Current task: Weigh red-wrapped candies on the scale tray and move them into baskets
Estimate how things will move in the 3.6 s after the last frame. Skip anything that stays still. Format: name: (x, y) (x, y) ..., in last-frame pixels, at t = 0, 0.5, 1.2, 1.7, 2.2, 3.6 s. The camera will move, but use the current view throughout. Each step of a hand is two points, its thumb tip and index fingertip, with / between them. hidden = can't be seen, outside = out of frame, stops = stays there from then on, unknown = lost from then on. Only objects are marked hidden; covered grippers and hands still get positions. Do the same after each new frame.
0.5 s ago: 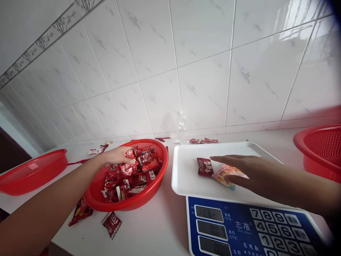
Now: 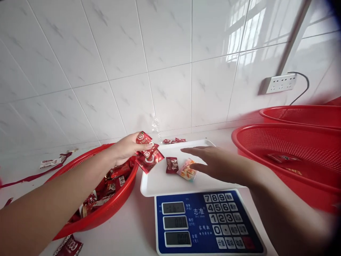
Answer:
pastel orange candy packet: (188, 170) (190, 167) (193, 162) (190, 154) stops
red packet with round white emblem: (149, 159) (169, 173) (184, 178) (185, 181) (203, 170) (196, 172)
red packet with gold characters: (145, 144) (161, 151) (167, 166) (168, 170) (162, 179) (179, 174)
red patterned candy packet: (143, 137) (154, 139) hidden hidden (165, 157) (176, 155)
left hand: (155, 147)/(152, 142) (165, 143)/(163, 143) (179, 172)/(172, 154) (173, 163)/(171, 150) (179, 174)/(169, 150) (185, 157)/(178, 145)
right hand: (190, 164)/(181, 150) (182, 177)/(168, 171) (198, 168)/(192, 172) (189, 178)/(181, 177) (202, 168)/(196, 174) (196, 171)/(183, 162)

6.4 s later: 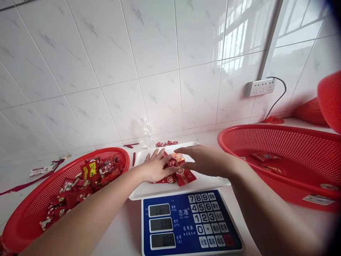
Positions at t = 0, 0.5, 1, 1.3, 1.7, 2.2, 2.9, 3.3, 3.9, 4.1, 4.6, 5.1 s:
red packet with round white emblem: (184, 175) (184, 174) (173, 147) (162, 147) (161, 160) (163, 161) (157, 150) (156, 150) (155, 145) (157, 144) (153, 147) (151, 139)
left hand: (181, 166)/(174, 154) (139, 127)/(152, 116) (160, 142)/(161, 133) (158, 145)/(166, 139) (158, 148)/(160, 161) (160, 149)/(164, 162) (151, 141)/(161, 150) (156, 147)/(170, 151) (159, 150)/(171, 148) (166, 152)/(175, 142) (146, 134)/(171, 159) (157, 142)/(158, 132)
right hand: (183, 163)/(174, 156) (180, 169)/(180, 165) (172, 148)/(173, 142) (160, 143)/(166, 146) (150, 162)/(155, 170) (156, 155)/(158, 162) (154, 158)/(164, 169) (152, 163)/(159, 172) (160, 149)/(164, 166) (162, 144)/(165, 149) (165, 151)/(158, 145) (172, 139)/(165, 128)

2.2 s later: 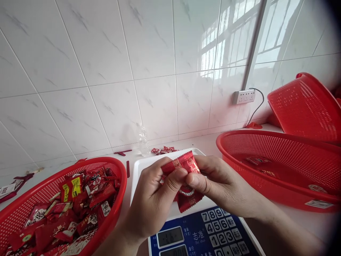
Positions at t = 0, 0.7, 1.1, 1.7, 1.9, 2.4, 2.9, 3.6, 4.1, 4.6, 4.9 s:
red packet with round white emblem: (185, 181) (178, 168) (178, 168) (179, 162) (182, 161) (187, 170) (176, 156) (177, 161) (181, 161) (179, 162) (192, 176)
left hand: (183, 168)/(186, 183) (170, 157)/(182, 167) (181, 166)/(195, 169) (182, 169)/(194, 164) (188, 170)/(196, 156) (156, 145)/(189, 176) (174, 156)/(173, 143) (178, 161)/(183, 150) (182, 162)/(188, 150) (170, 153)/(175, 148) (172, 171)/(173, 167)
right hand: (184, 178)/(180, 185) (180, 182)/(186, 192) (180, 191)/(181, 197) (187, 168)/(187, 188) (189, 161)/(186, 165) (191, 170)/(182, 162) (194, 152)/(183, 138) (182, 168)/(181, 170) (183, 160)/(180, 165) (179, 166)/(189, 175) (190, 171)/(201, 177)

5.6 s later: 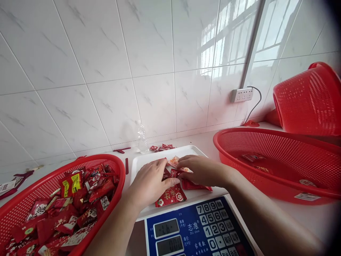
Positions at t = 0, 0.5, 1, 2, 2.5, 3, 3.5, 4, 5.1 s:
pastel orange candy packet: (175, 162) (174, 163) (174, 164) (175, 157) (188, 164) (185, 169) (178, 171) (178, 171) hidden
dark red candy packet with white lettering: (167, 173) (166, 171) (167, 173) (165, 176) hidden hidden hidden hidden (155, 154)
red packet with round white emblem: (195, 183) (195, 183) (195, 183) (195, 183) (195, 183) (195, 183) (193, 190) (227, 154) hidden
left hand: (180, 178)/(174, 170) (163, 170)/(167, 172) (163, 173)/(167, 171) (165, 158)/(164, 150) (166, 175)/(170, 166) (159, 165)/(169, 156) (159, 160)/(169, 154) (155, 160)/(164, 154) (154, 156)/(162, 153)
right hand: (180, 173)/(175, 174) (179, 177)/(170, 173) (185, 176)/(181, 176) (176, 156)/(179, 155) (188, 168)/(182, 161) (187, 178)/(177, 166) (194, 181)/(184, 177) (231, 143)/(226, 147) (182, 158)/(180, 157)

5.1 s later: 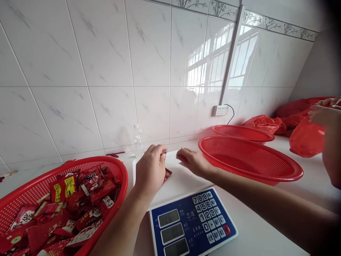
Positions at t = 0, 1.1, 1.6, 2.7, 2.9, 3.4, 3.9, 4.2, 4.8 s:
dark red candy packet with white lettering: (164, 151) (161, 148) (165, 155) (171, 163) (173, 165) (176, 167) (179, 170) stops
left hand: (161, 154)/(167, 152) (157, 143)/(153, 135) (161, 146)/(160, 140) (165, 155)/(170, 148) (168, 155)/(172, 149) (166, 157)/(173, 150) (181, 189)/(183, 176) (81, 203)/(79, 203) (72, 226)/(72, 204)
right hand: (180, 159)/(178, 158) (156, 183)/(152, 173) (197, 155)/(195, 154) (205, 148)/(197, 145) (197, 155)/(192, 150) (173, 170)/(165, 165) (179, 189)/(170, 178) (183, 192)/(175, 176) (182, 189)/(175, 177)

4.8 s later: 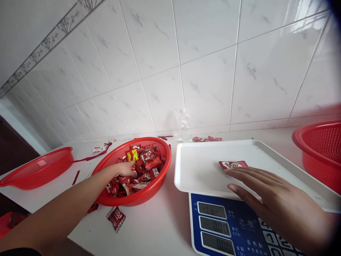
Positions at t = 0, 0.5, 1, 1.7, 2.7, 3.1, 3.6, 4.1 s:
small orange-red candy: hidden (136, 146) (200, 169) (200, 167) (200, 167) hidden hidden hidden
red packet with gold stripe: hidden (135, 157) (216, 165) (227, 169) (231, 170) (231, 170) (231, 170) (245, 166)
shiny bright red pouch: hidden hidden hidden hidden (151, 155) (194, 157) (208, 169) (208, 168)
small dark red and white candy: hidden hidden hidden hidden (139, 148) (175, 143) (199, 150) (196, 149)
left hand: (136, 177)/(137, 164) (143, 154)/(143, 149) (207, 167)/(203, 149) (185, 152)/(185, 139) (147, 156)/(145, 149) (183, 154)/(183, 145) (202, 156)/(209, 147) (198, 156)/(203, 151)
right hand: (233, 186)/(224, 169) (237, 182)/(227, 168) (244, 171)/(234, 161) (234, 184)/(222, 176) (235, 182)/(225, 172) (241, 176)/(236, 169) (233, 187)/(225, 175) (239, 175)/(237, 172)

